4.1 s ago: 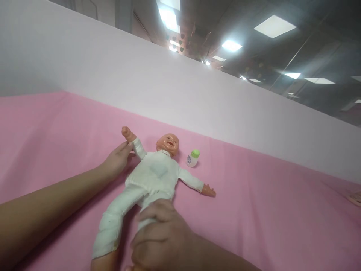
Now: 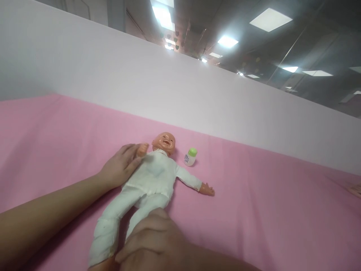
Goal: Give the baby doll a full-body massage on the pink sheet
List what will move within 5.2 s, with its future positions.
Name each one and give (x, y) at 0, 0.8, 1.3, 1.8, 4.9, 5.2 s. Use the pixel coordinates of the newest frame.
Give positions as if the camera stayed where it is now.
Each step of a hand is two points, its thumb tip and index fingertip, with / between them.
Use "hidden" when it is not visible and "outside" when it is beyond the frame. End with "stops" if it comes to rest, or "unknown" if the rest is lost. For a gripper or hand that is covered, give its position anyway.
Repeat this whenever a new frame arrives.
baby doll with white cloth body: (153, 176) (152, 176) (153, 176) (153, 177) (150, 181) (160, 179)
right hand: outside (140, 226)/(145, 204) outside outside/(147, 250) (181, 179)/(177, 168) (184, 180)/(182, 179)

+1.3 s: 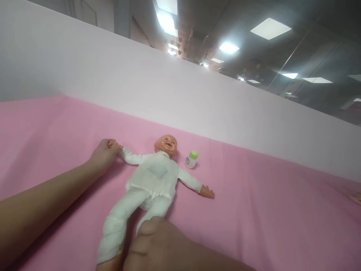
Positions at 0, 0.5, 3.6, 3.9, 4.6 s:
baby doll with white cloth body: (155, 177) (155, 178) (151, 182) (162, 180) (161, 172)
right hand: outside outside/(148, 249) (182, 181)/(179, 169) (185, 182)/(183, 181) (183, 181)/(179, 182)

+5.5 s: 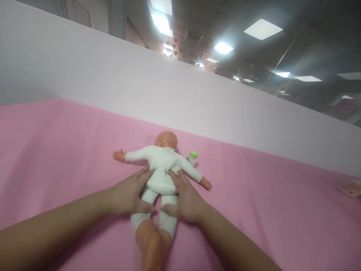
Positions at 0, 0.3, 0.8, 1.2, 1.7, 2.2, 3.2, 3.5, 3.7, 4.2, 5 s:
baby doll with white cloth body: (162, 169) (163, 169) (161, 170) (159, 171) (158, 172) (160, 176) (160, 178) (159, 178) (158, 184) stops
left hand: (153, 208)/(160, 169) (151, 207)/(154, 167) (155, 202)/(166, 182) (154, 172)/(151, 157) (155, 191)/(155, 195) (153, 193)/(156, 197) (156, 191)/(163, 184) (155, 191)/(160, 186) (157, 184)/(152, 192) (155, 188)/(162, 184) (155, 188)/(162, 176)
right hand: (163, 212)/(171, 172) (164, 206)/(171, 170) (170, 188)/(174, 169) (167, 193)/(165, 184) (165, 194)/(163, 189) (168, 195)/(165, 196) (166, 194)/(161, 183) (165, 198)/(161, 185) (165, 198)/(161, 194) (168, 191)/(165, 183) (168, 190)/(166, 175)

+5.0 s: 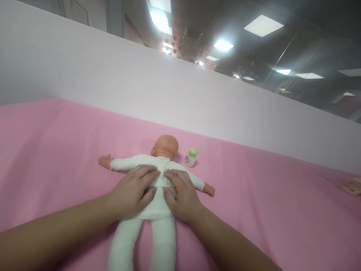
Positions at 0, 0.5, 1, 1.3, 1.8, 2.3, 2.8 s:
left hand: (154, 188)/(161, 175) (155, 188)/(160, 175) (155, 191)/(159, 169) (155, 192)/(160, 169) (155, 193)/(157, 164) (152, 178)/(153, 163) (147, 173)/(135, 182)
right hand: (167, 190)/(164, 175) (166, 189)/(163, 173) (165, 191)/(165, 170) (166, 191)/(165, 170) (165, 192)/(167, 168) (167, 185)/(170, 166) (173, 179)/(173, 170)

